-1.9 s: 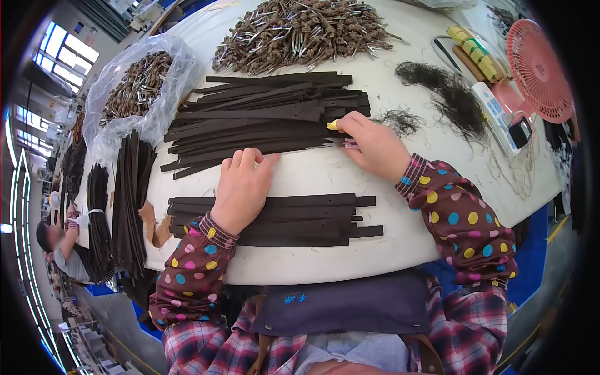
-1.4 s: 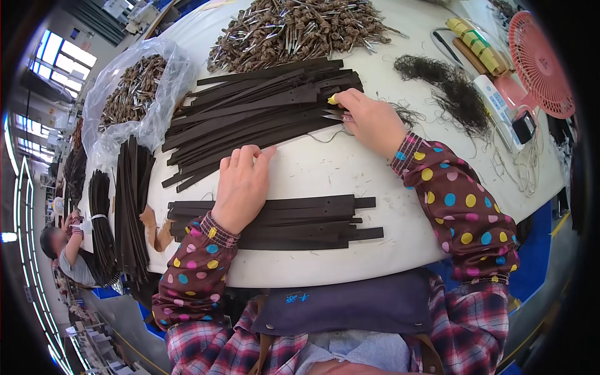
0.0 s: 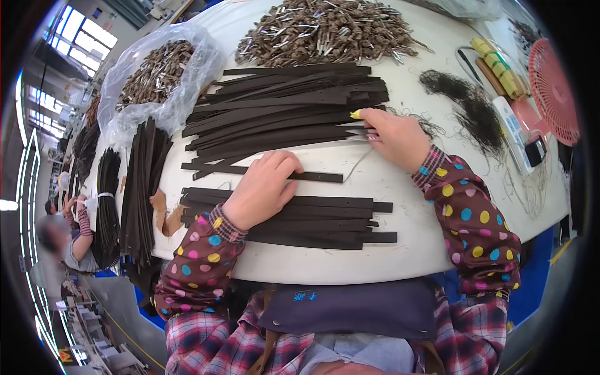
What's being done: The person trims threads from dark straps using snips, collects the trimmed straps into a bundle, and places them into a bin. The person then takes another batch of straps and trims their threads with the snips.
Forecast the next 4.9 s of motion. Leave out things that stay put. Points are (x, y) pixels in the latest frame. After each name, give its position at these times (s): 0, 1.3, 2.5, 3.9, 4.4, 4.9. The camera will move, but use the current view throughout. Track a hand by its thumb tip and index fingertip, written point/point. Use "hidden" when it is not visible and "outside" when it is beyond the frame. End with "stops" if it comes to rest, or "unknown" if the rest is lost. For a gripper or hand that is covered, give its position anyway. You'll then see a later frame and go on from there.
metal thread snips: (364, 133) (393, 148) (394, 139) (360, 169) (388, 142) (384, 173)
dark strap: (261, 172) (290, 168) (291, 170) (296, 174) stops
left hand: (291, 182)/(297, 173) (353, 165)/(348, 157) (336, 168)/(328, 155) (350, 157)/(341, 158) (349, 174)/(347, 155) (330, 181)/(323, 169)
right hand: (369, 136)/(360, 116) (381, 158)/(390, 124) (379, 141)/(394, 134) (361, 177)/(374, 167) (377, 152)/(388, 139) (387, 172)/(376, 152)

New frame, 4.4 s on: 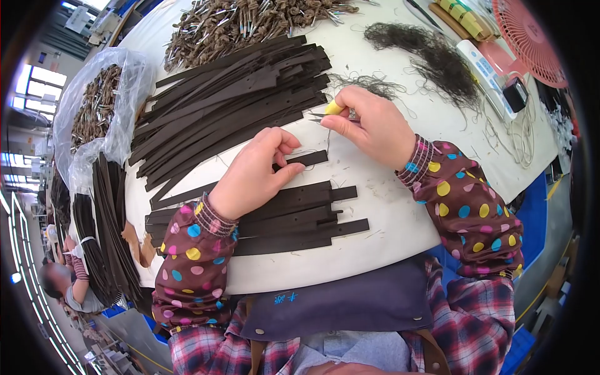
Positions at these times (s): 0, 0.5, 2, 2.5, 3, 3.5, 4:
metal thread snips: (334, 118) (338, 154) (331, 135) (314, 144) (313, 144) (314, 145) (329, 115)
left hand: (297, 164)/(290, 143) (278, 177)/(268, 166) (276, 165)/(279, 151) (275, 162)/(280, 149) (293, 150)/(291, 146) (293, 147)/(292, 144) (289, 166)/(282, 154)
right hand: (322, 133)/(334, 114) (341, 152)/(323, 132) (323, 146)/(331, 125) (317, 149)/(327, 137) (319, 150)/(327, 138) (317, 151)/(327, 139) (322, 135)/(325, 103)

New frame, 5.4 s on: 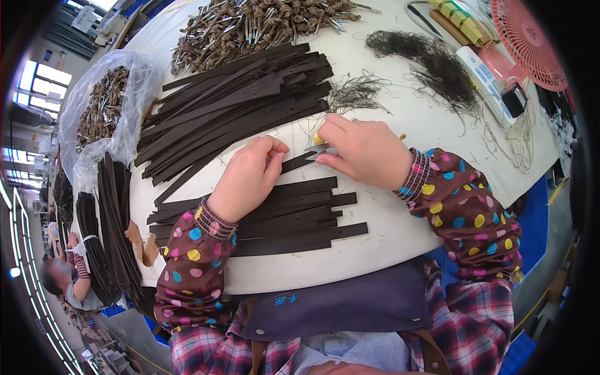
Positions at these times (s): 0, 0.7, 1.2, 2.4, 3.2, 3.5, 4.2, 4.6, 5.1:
metal thread snips: (323, 151) (310, 153) (309, 149) (306, 160) (311, 147) (307, 169) (332, 123) (343, 139) (320, 163)
left hand: (280, 157)/(280, 150) (282, 163)/(282, 154) (299, 164)/(288, 157) (290, 155)/(282, 154) (287, 157)/(273, 147) (283, 176)/(270, 166) (300, 175)/(291, 169) (303, 153)/(296, 156) (303, 148)/(296, 151)
right hand: (321, 162)/(328, 139) (312, 163)/(319, 144) (309, 158)/(317, 137) (309, 169)/(317, 153) (312, 151)/(321, 134) (303, 183)/(290, 149) (324, 128)/(318, 101) (333, 156)/(340, 121) (322, 174)/(334, 156)

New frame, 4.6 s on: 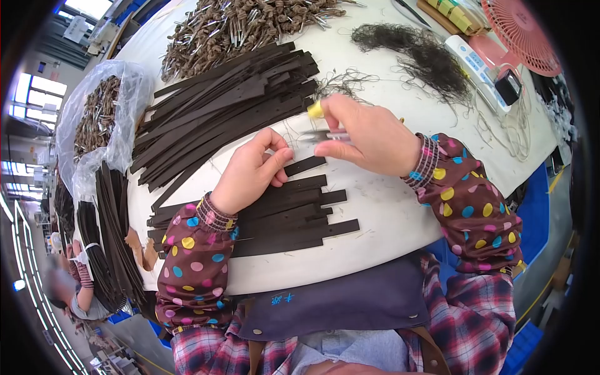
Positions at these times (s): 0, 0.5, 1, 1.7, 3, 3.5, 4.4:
metal thread snips: (328, 136) (308, 161) (307, 115) (315, 126) (318, 133) (308, 144) (319, 109)
dark strap: (239, 186) (234, 188) (234, 193) (262, 187) stops
dark strap: hidden hidden hidden (231, 161) (238, 167) (235, 171) (237, 174)
left hand: (290, 152)/(284, 156) (290, 147)/(284, 151) (288, 172)/(286, 167) (259, 156)/(254, 149) (301, 148)/(288, 141) (292, 133)/(283, 138) (284, 168)/(273, 160)
right hand: (319, 153)/(325, 118) (310, 172)/(321, 154) (298, 141)/(305, 107) (316, 140)/(308, 107) (323, 140)/(334, 123) (311, 153)/(322, 137) (316, 124)/(317, 91)

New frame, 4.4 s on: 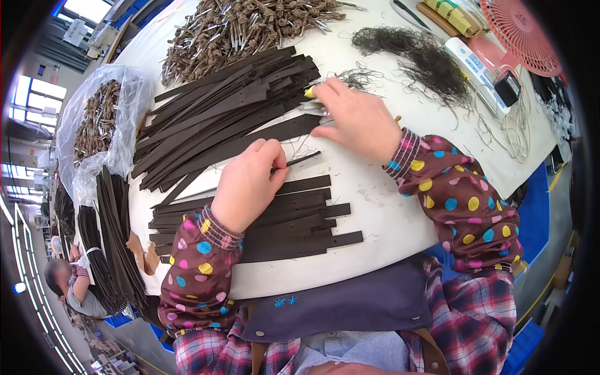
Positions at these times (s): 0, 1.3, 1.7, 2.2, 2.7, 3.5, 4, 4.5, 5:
metal thread snips: (321, 113) (345, 94) (325, 152) (325, 116) (309, 161) (290, 162) (357, 101) (356, 86) (321, 130)
dark strap: (240, 179) (241, 186) (238, 189) (238, 187) (235, 189) (235, 186) (234, 175) (235, 170) (236, 195)
left hand: (287, 173)/(276, 165) (304, 171)/(297, 158) (296, 166)/(286, 146) (302, 162)/(295, 156) (290, 147)/(285, 150) (276, 178)/(262, 161) (268, 156)/(261, 155) (263, 147)/(264, 152) (278, 174)/(280, 173)
right hand: (318, 128)/(319, 96) (336, 102)/(338, 75) (333, 160)/(316, 132) (320, 120)/(319, 85) (313, 170)/(324, 152) (305, 157)/(275, 145) (352, 109)/(336, 76) (338, 101)/(332, 78) (315, 156)/(297, 112)

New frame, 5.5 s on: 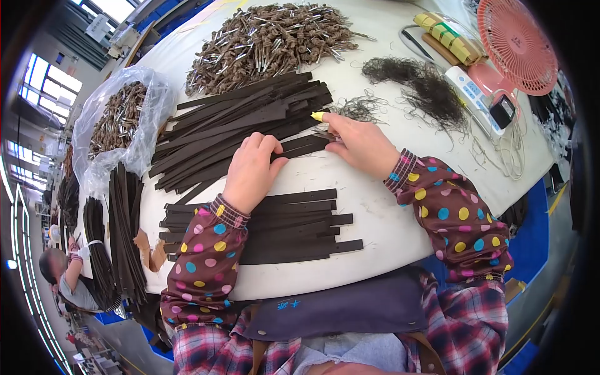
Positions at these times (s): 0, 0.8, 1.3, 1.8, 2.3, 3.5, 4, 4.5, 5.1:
metal thread snips: (330, 135) (340, 145) (317, 174) (316, 173) (337, 156) (336, 168) (328, 171) (339, 141) (353, 124)
dark strap: (251, 165) (255, 189) (253, 187) (252, 187) (252, 191) (262, 191) (261, 191) (263, 189) (258, 190)
left hand: (282, 159)/(275, 151) (314, 180)/(303, 165) (302, 160)/(293, 166) (298, 154)/(289, 158) (296, 184)/(286, 173) (311, 157)/(309, 162) (313, 157)/(310, 163) (299, 165)/(289, 150) (296, 184)/(287, 175)
right hand: (329, 148)/(322, 116) (331, 154)/(332, 113) (322, 181)/(332, 167) (318, 179)/(327, 165) (338, 158)/(328, 147) (337, 177)/(345, 160) (331, 178)/(340, 164) (328, 152)/(339, 133) (343, 138)/(354, 106)

